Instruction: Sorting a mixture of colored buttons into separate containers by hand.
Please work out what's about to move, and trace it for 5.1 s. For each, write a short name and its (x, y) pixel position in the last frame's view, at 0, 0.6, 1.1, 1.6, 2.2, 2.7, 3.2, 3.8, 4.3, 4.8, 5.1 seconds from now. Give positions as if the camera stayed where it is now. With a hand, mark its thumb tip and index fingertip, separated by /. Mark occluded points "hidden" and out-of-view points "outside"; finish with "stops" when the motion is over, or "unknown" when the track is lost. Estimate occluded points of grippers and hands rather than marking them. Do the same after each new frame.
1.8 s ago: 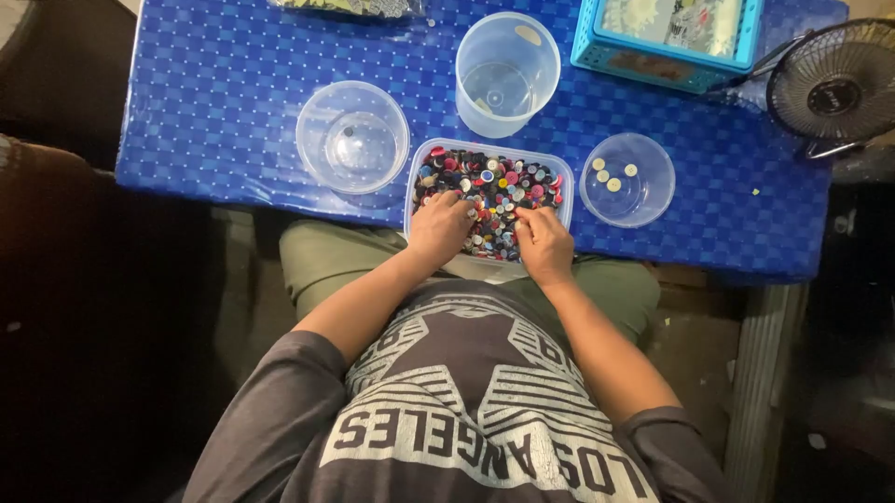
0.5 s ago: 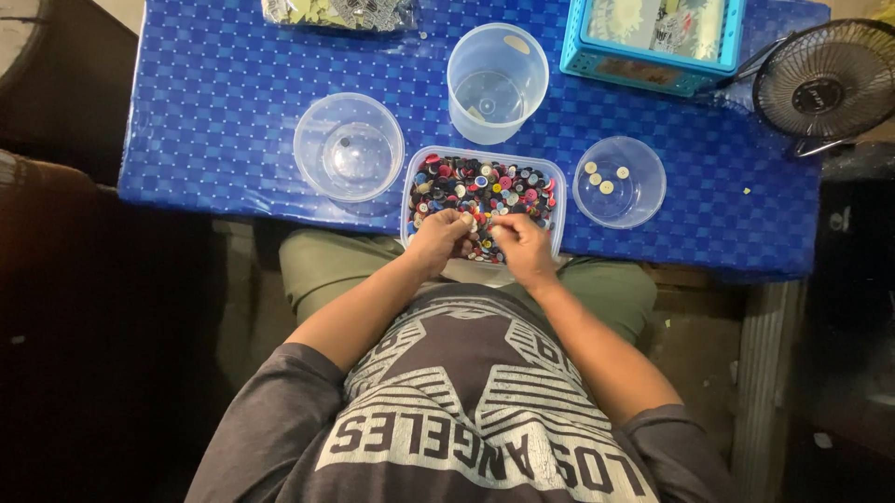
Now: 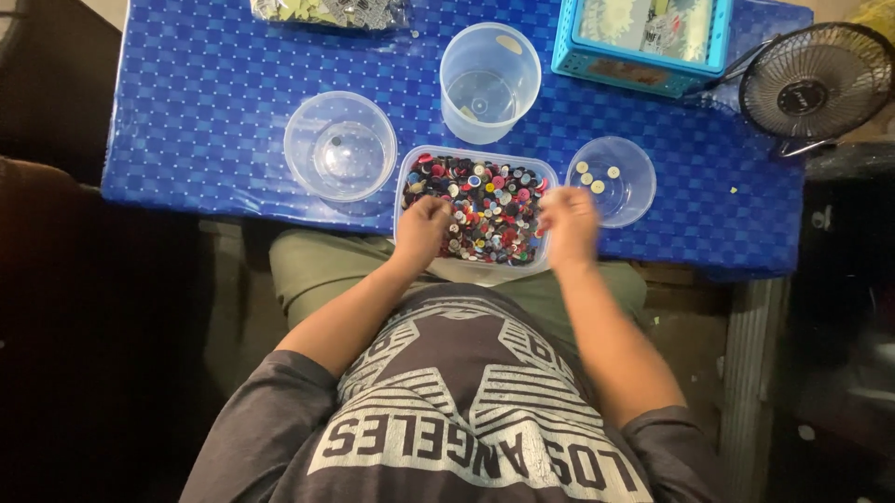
small white button: (520, 202) (604, 162) stops
left hand: (452, 210)/(454, 209) (440, 216)/(439, 205) (471, 235)/(476, 217) (448, 212)/(453, 201) (422, 205)/(425, 197) (473, 217)/(467, 215) (476, 229)/(472, 225) (454, 221)/(458, 211) (446, 216)/(448, 201) (452, 223)/(455, 212) (452, 222)/(455, 209)
right hand: (546, 197)/(552, 195) (510, 215)/(509, 206) (485, 230)/(484, 229) (497, 216)/(492, 210) (509, 218)/(508, 214) (504, 220)/(504, 217) (499, 223)/(500, 218) (499, 211)/(501, 218) (509, 184)/(509, 171) (506, 217)/(503, 208) (497, 183)/(498, 171)

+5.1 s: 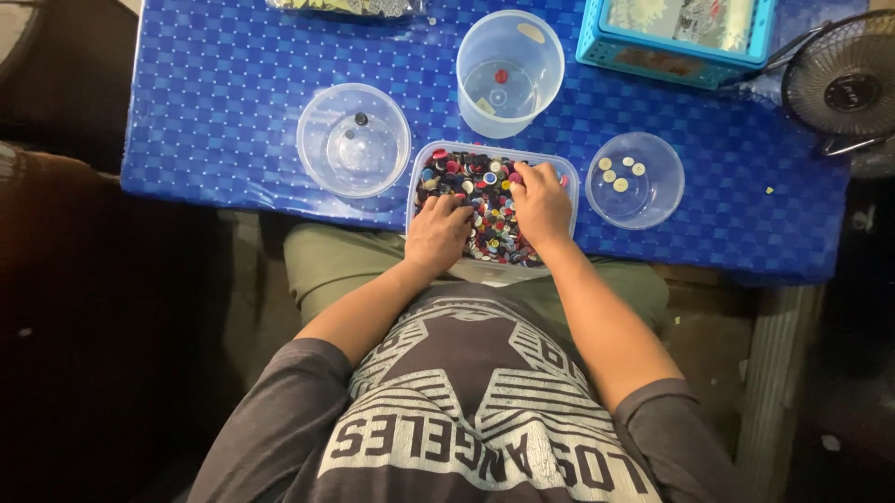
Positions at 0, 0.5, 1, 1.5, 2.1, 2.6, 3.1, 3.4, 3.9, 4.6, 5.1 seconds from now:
dark pink button: (536, 194) (525, 195) (523, 211) (518, 199) (530, 204) (529, 212) (529, 212) hidden hidden hidden hidden
left hand: (467, 223)/(471, 210) (469, 223)/(470, 212) (470, 223)/(470, 212) (468, 225)/(470, 212) (479, 208)/(481, 199) (505, 203)/(501, 204) (500, 202)/(497, 203) (484, 204)/(486, 195) (479, 220)/(484, 210) stops
right hand: (515, 185)/(516, 171) (525, 197)/(527, 185) (523, 216)/(532, 209) (518, 200)/(519, 194) (535, 204)/(534, 198) (537, 204)/(535, 199) (539, 205)/(538, 202) (533, 209)/(530, 205) (513, 214)/(518, 214) (496, 209)/(511, 210) (530, 206)/(532, 207)

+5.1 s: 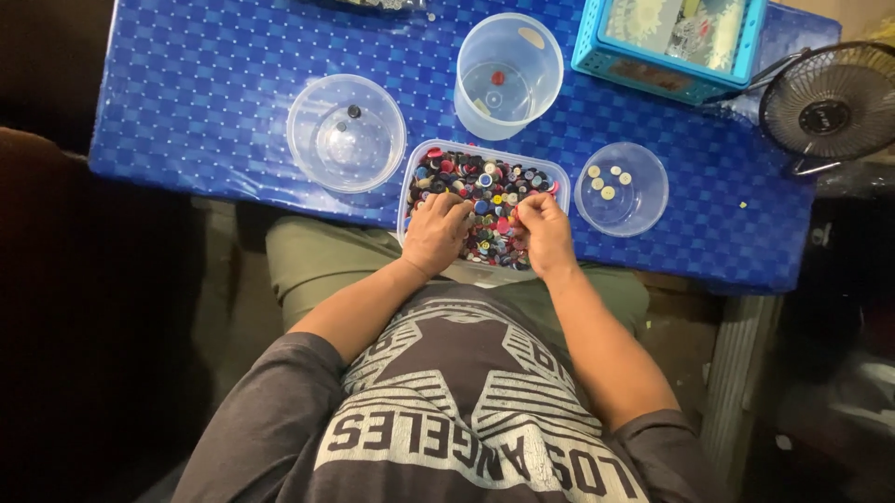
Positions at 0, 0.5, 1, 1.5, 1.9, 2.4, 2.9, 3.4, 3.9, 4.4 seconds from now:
small red button: (515, 212) (504, 208) (486, 66) stops
pink button: hidden hidden hidden hidden hidden (545, 201) (522, 213) (501, 149) (478, 76) (478, 76)
left hand: (466, 218)/(471, 206) (467, 218)/(470, 207) (469, 217)/(470, 210) (466, 218)/(470, 208) (465, 217)/(470, 208) (465, 219)/(470, 207) (467, 221)/(471, 208) (463, 212)/(465, 201) (452, 173)/(447, 170) (489, 150)/(479, 152)
right hand: (520, 208)/(522, 209) (508, 208)/(506, 203) (552, 165)/(554, 155) (550, 202)/(551, 193) (535, 209)/(535, 211) (535, 208)/(536, 201) (521, 219)/(518, 204) (532, 164)/(532, 147) (516, 213)/(517, 203) (520, 212)/(519, 205)

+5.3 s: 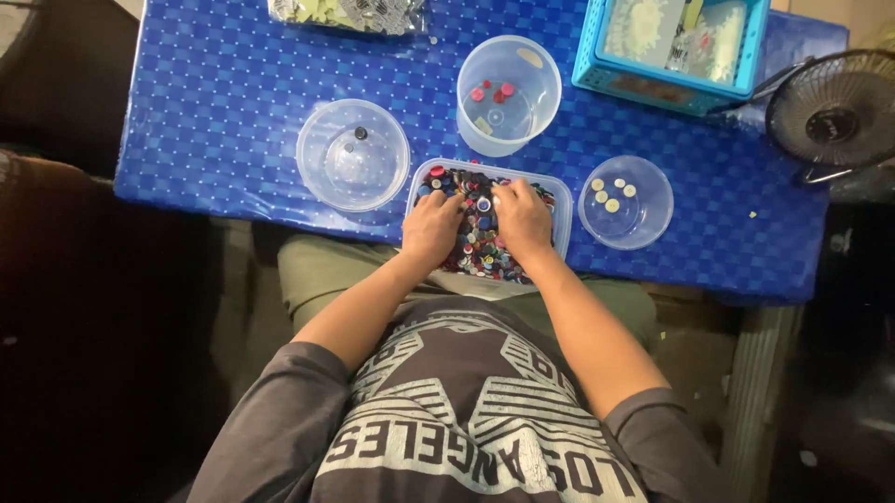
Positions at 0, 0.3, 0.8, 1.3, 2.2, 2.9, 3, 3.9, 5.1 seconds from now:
cream button: hidden (512, 218) (520, 229) (521, 226) (601, 197) stops
white button: hidden hidden hidden hidden (519, 225) (521, 223) (519, 222) (586, 207) (586, 207)
left hand: (460, 214)/(460, 202) (461, 212)/(453, 210) (468, 226)/(468, 219) (470, 232)/(474, 224) (456, 216)/(455, 214) (441, 217)/(445, 204) (443, 215)/(446, 203) (354, 162)/(347, 154) (434, 219)/(435, 208)
right hand: (497, 203)/(496, 193) (513, 221)/(518, 217) (520, 233)/(524, 223) (518, 231)/(522, 223) (525, 237)/(524, 227) (522, 239)/(523, 229) (521, 239)/(524, 227) (554, 226)/(553, 214) (537, 221)/(531, 215)

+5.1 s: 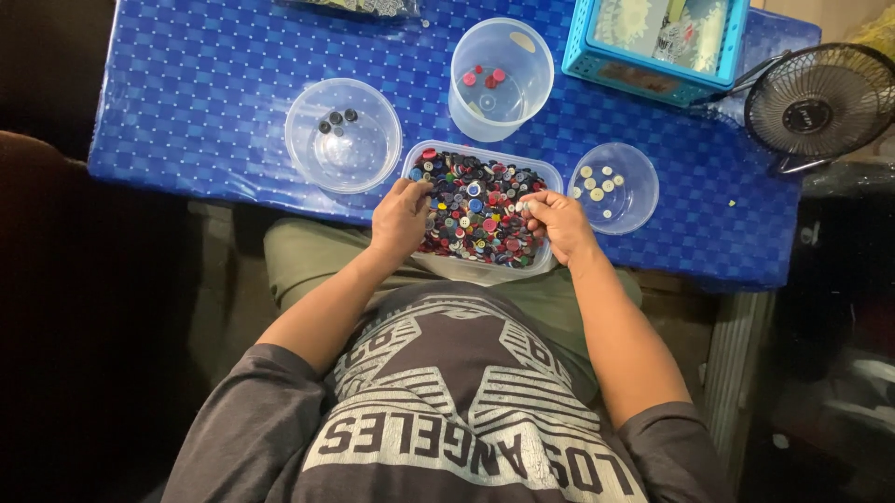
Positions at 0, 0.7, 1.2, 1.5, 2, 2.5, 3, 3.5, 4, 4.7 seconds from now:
left hand: (427, 201)/(428, 189) (430, 205)/(432, 193) (429, 200)/(430, 191) (452, 206)/(448, 195) (438, 188)/(441, 188) (366, 156)/(360, 137) (458, 210)/(452, 205) (446, 195)/(443, 196) (443, 197)/(445, 199) (450, 200)/(450, 193)
right hand: (530, 204)/(524, 199) (510, 212)/(507, 207) (508, 216)/(507, 207) (508, 217)/(508, 208) (507, 216)/(507, 209) (508, 217)/(508, 210) (521, 206)/(518, 197) (513, 208)/(512, 204) (507, 207)/(506, 206) (516, 208)/(515, 202)

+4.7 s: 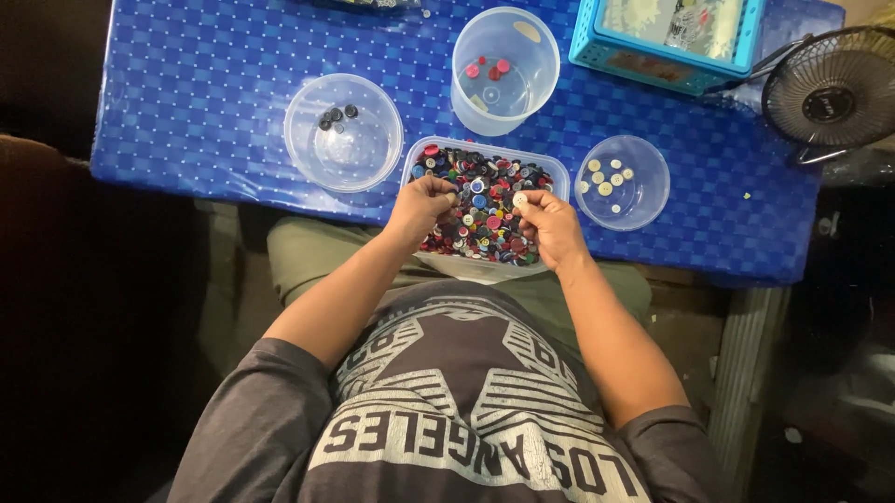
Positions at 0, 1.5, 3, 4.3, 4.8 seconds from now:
white button: (520, 200) (616, 180) stops
black button: (452, 198) hidden (343, 110) stops
left hand: (452, 197)/(452, 190) (461, 207)/(458, 200) (464, 210)/(463, 204) (454, 176)/(471, 186) (441, 182)/(473, 189)
right hand: (520, 204)/(519, 198) (514, 201)/(515, 200) (504, 220)/(502, 197) (509, 205)/(506, 193) (465, 228)/(469, 224)

